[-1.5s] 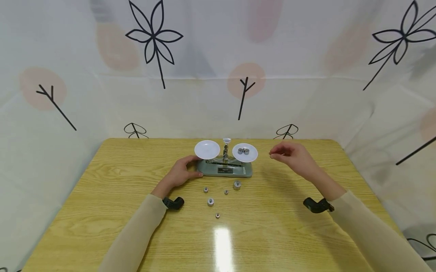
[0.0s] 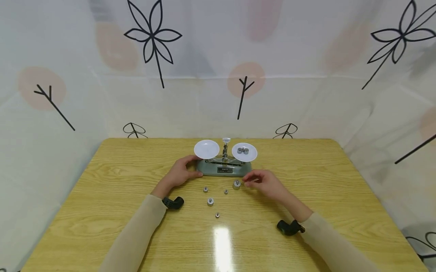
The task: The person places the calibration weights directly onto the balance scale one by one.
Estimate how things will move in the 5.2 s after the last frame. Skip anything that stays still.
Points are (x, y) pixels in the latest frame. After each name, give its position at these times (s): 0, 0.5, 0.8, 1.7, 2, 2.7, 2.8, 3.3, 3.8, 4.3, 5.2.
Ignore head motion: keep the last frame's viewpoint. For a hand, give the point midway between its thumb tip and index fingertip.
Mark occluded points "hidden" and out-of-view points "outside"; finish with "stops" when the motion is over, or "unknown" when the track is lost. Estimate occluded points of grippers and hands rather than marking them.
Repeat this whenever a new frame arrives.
large silver calibration weight: (236, 184) (236, 184) (237, 184) (238, 186) (239, 186) (240, 185) (240, 184) (243, 181) (248, 176) (256, 172) (270, 163)
right hand: (251, 183) (245, 186) (244, 186) (244, 189) (243, 190) (246, 188) (246, 188) (248, 186) (252, 179) (260, 175) (275, 166)

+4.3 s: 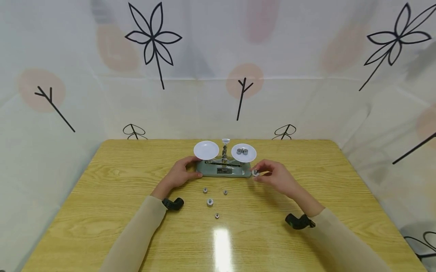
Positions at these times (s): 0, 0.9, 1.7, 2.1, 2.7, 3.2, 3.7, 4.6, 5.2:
large silver calibration weight: (255, 173) (269, 163) (273, 156) (268, 152) (256, 150) (250, 152) (247, 153) stops
right hand: (260, 175) (274, 167) (279, 159) (274, 156) (263, 152) (256, 155) (252, 154) (257, 154) (268, 150)

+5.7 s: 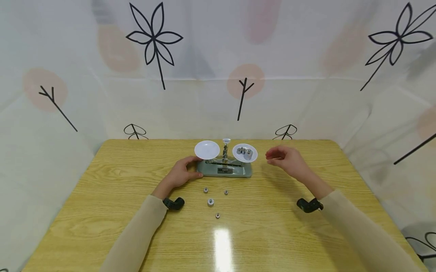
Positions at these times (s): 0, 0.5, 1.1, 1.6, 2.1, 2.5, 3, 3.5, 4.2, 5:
left hand: (208, 168) (208, 168) (209, 168) (209, 168) (208, 166) (207, 166) (208, 174) (212, 185) (214, 191) (215, 191)
right hand: (274, 159) (266, 168) (257, 169) (250, 168) stops

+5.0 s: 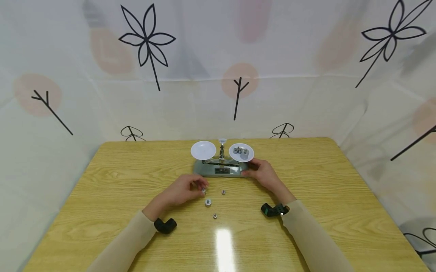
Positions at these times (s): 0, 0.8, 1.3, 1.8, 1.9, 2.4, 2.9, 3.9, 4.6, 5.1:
small silver calibration weight: (204, 191) (200, 181) (195, 165) (195, 152) (194, 150) (201, 146) (204, 147) stops
left hand: (212, 191) (207, 182) (202, 167) unknown

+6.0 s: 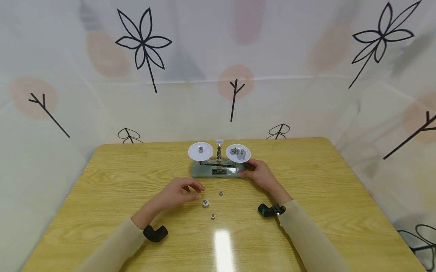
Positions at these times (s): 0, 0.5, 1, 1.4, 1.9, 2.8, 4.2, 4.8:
medium silver calibration weight: (206, 203) (206, 204) (205, 205) (205, 205) (203, 202) (199, 183) (196, 155) (198, 154)
left hand: (208, 194) (212, 205) (212, 207) (214, 208) (212, 204) (207, 184) (205, 157) (207, 156)

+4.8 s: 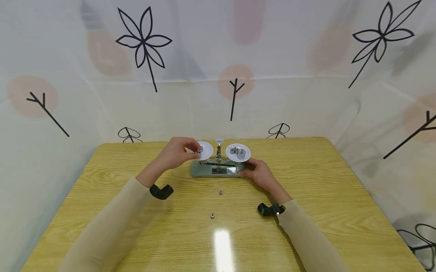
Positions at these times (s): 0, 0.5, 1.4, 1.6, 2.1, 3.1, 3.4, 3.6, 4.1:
left hand: (207, 155) (208, 155) (206, 154) (203, 153) (201, 158) (214, 199) (220, 212) (220, 216) (220, 218)

